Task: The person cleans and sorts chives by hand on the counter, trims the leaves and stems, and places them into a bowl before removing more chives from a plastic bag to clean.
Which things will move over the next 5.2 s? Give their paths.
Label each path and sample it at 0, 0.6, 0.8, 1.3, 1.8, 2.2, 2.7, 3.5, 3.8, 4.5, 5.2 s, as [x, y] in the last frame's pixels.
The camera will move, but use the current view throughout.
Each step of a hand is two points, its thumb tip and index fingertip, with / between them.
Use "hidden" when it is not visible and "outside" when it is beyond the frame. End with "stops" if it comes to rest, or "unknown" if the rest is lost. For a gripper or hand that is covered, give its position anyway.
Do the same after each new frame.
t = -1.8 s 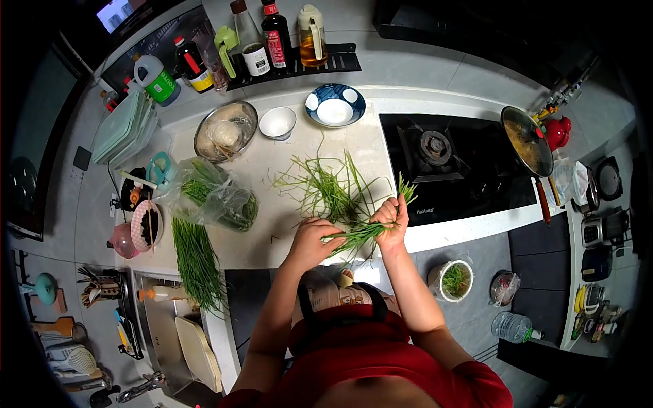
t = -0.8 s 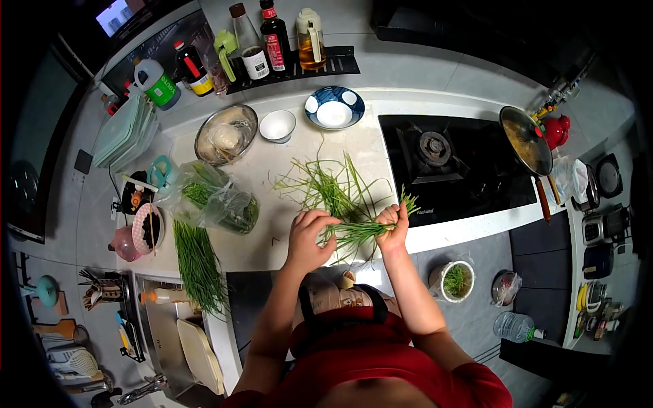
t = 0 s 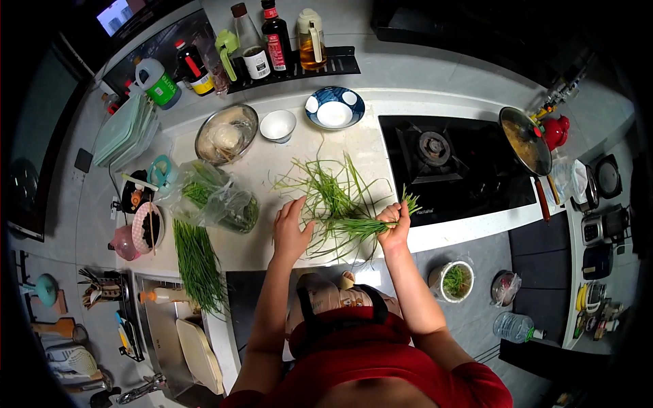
left hand: [309, 222]/[306, 205] [342, 236]/[343, 228] [341, 234]/[342, 230] [315, 221]/[314, 211] [354, 234]/[352, 230] [333, 223]/[333, 224] [351, 228]/[351, 217] [319, 224]/[327, 217] [332, 239]/[338, 229] [310, 219]/[308, 219] [343, 234]/[348, 217]

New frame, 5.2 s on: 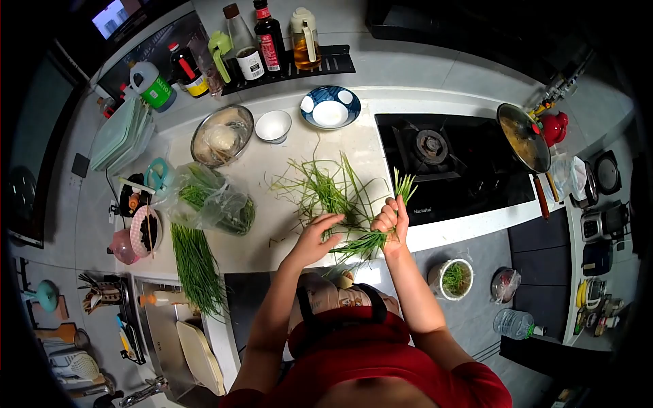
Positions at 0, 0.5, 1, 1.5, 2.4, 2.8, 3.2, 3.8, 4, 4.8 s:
first bunch of green chives: [385, 227] [382, 227] [378, 223] [376, 223] [366, 221] [366, 220] [363, 220] [369, 216] [367, 217] [328, 217]
left hand: [339, 235]/[344, 218] [343, 233]/[340, 225] [354, 247]/[348, 245] [354, 239]/[351, 234] [345, 231]/[347, 231] [348, 231]/[349, 231] [340, 224]/[337, 222] [343, 215]/[340, 206] [340, 218]/[338, 214] [336, 226]/[335, 222]
right hand: [400, 196]/[397, 209] [394, 206]/[388, 218] [389, 204]/[387, 192] [381, 213]/[375, 197] [369, 203]/[359, 206] [365, 202]/[357, 206] [366, 201]/[354, 207] [376, 195]/[364, 201] [373, 196]/[362, 202] [323, 231]/[330, 214]

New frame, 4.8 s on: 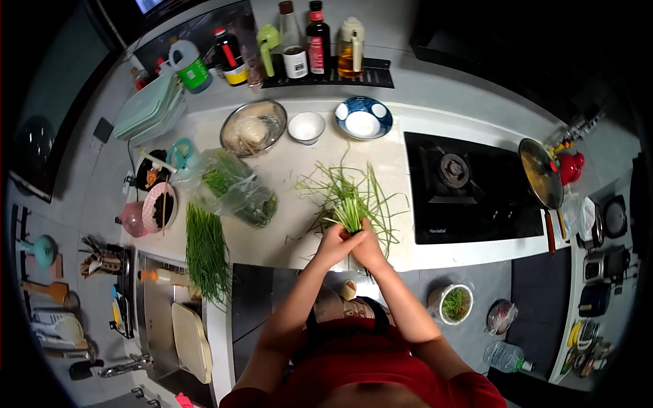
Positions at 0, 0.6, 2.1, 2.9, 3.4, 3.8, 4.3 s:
first bunch of green chives: [352, 222] [271, 243] [292, 249] [314, 224] [191, 235] [201, 234] hidden
left hand: [360, 232]/[358, 228] [254, 229]/[269, 228] [265, 247]/[265, 247] [319, 226]/[316, 214] [188, 227]/[181, 224] [207, 236]/[189, 224] [285, 242]/[281, 230]
right hand: [346, 236]/[354, 220] [277, 235]/[269, 223] [291, 234]/[290, 235] [309, 240]/[310, 225] [248, 245]/[242, 237] [244, 238]/[240, 233] [313, 238]/[310, 231]

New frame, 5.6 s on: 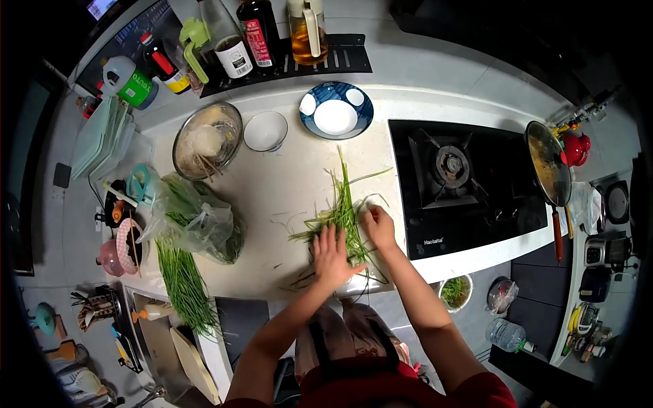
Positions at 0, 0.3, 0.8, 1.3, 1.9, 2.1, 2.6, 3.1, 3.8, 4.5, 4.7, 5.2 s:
pile of loose chive trimmings: [340, 226] [336, 235] [334, 241] [339, 234] [328, 213] [329, 199] [446, 270] [498, 313] [461, 291] stops
left hand: [364, 262]/[341, 229] [359, 277]/[357, 251] [326, 228]/[336, 217] [325, 229]/[331, 219] [329, 217]/[324, 194] [326, 194]/[317, 174] [451, 272]/[449, 250] [491, 316]/[498, 306] [448, 290]/[458, 282] [477, 300]/[480, 299] [452, 304]/[458, 301] [260, 309]/[260, 301]
right hand: [364, 213]/[369, 210] [339, 207]/[354, 191] [343, 235]/[336, 223] [347, 245]/[355, 227] [329, 235]/[336, 211] [372, 244]/[382, 226] [461, 310]/[454, 293] [494, 325]/[497, 319] [454, 302]/[461, 298] [481, 305]/[484, 297] [457, 303]/[458, 295] [277, 308]/[274, 300]

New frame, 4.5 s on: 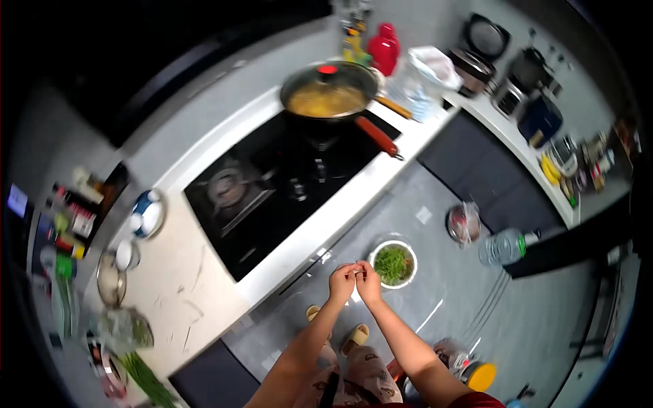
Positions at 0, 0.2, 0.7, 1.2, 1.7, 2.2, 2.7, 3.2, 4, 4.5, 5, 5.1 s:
clear plastic bag of chives: [122, 329] [122, 329] [122, 329] [122, 331] [131, 309] [125, 314] [136, 317] [132, 318] [115, 324] [121, 320] [116, 323] [115, 324]
left hand: [351, 271]/[356, 267] [289, 299]/[293, 291] [159, 365]/[154, 359] [118, 354]/[113, 350] [122, 336]/[115, 331] [107, 344]/[102, 332] [125, 343]/[112, 330] [121, 344]/[115, 339] [104, 331]/[103, 327] [108, 339]/[104, 332] [114, 349]/[110, 343] [115, 351]/[111, 344]
right hand: [361, 272]/[358, 262] [299, 293]/[293, 285] [167, 361]/[163, 356] [138, 334]/[134, 325] [132, 283]/[125, 279] [117, 326]/[116, 325] [126, 330]/[126, 328] [129, 336]/[124, 329] [105, 322]/[104, 317] [123, 338]/[115, 329] [119, 335]/[113, 327] [124, 340]/[116, 333]

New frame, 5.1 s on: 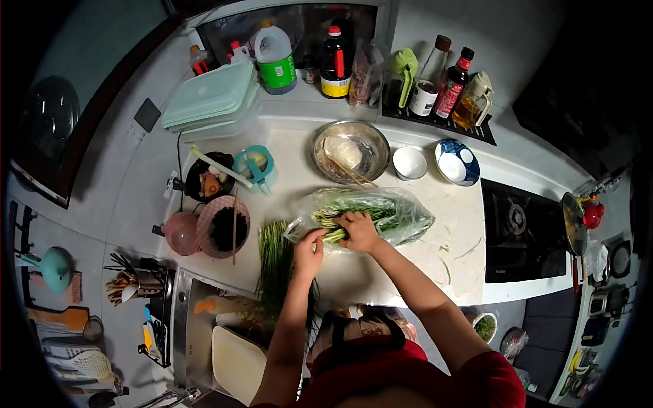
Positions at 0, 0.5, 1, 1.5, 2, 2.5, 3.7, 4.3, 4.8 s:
clear plastic bag of chives: [361, 216] [363, 219] [365, 221] [363, 224] [370, 221] [403, 226] stops
second bunch of green chives: [351, 225] [354, 225] [360, 228] [393, 219] [447, 232] [480, 254] [498, 266] [472, 266] [488, 268]
left hand: [319, 239]/[323, 229] [320, 242]/[320, 228] [336, 230]/[335, 218] [355, 239]/[351, 216] [358, 240]/[351, 217] [425, 253]/[431, 235] [439, 242]/[435, 240] [477, 245]/[475, 243] [482, 258]/[480, 258]
right hand: [344, 238]/[339, 220] [359, 226]/[356, 214] [362, 234]/[361, 218] [419, 204]/[411, 208] [494, 223]/[487, 227] [509, 248]/[509, 253] [517, 243]/[513, 248] [462, 252]/[462, 246] [487, 249]/[484, 248]

